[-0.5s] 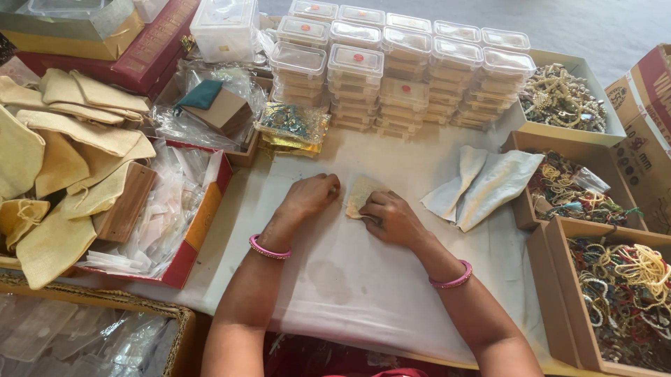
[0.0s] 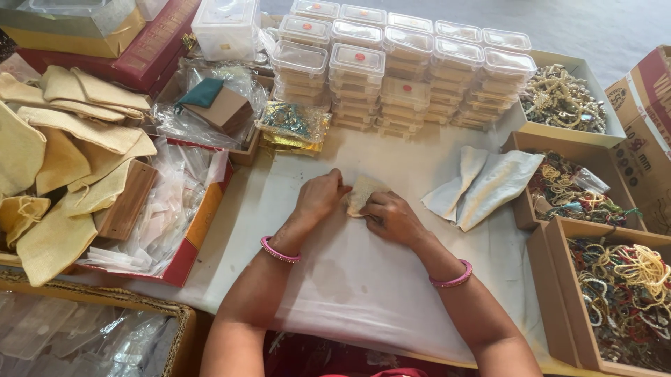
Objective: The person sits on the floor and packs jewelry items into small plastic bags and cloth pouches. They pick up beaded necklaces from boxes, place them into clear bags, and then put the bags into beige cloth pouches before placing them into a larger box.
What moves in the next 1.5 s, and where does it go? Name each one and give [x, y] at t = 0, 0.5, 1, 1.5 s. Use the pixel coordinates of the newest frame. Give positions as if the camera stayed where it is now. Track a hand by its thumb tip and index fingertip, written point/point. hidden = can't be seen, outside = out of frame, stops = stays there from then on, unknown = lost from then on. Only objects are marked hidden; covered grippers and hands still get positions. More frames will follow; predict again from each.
left hand: [350, 188]/[338, 183] [368, 199]/[362, 192] [363, 212]/[364, 190] [359, 214]/[358, 207]

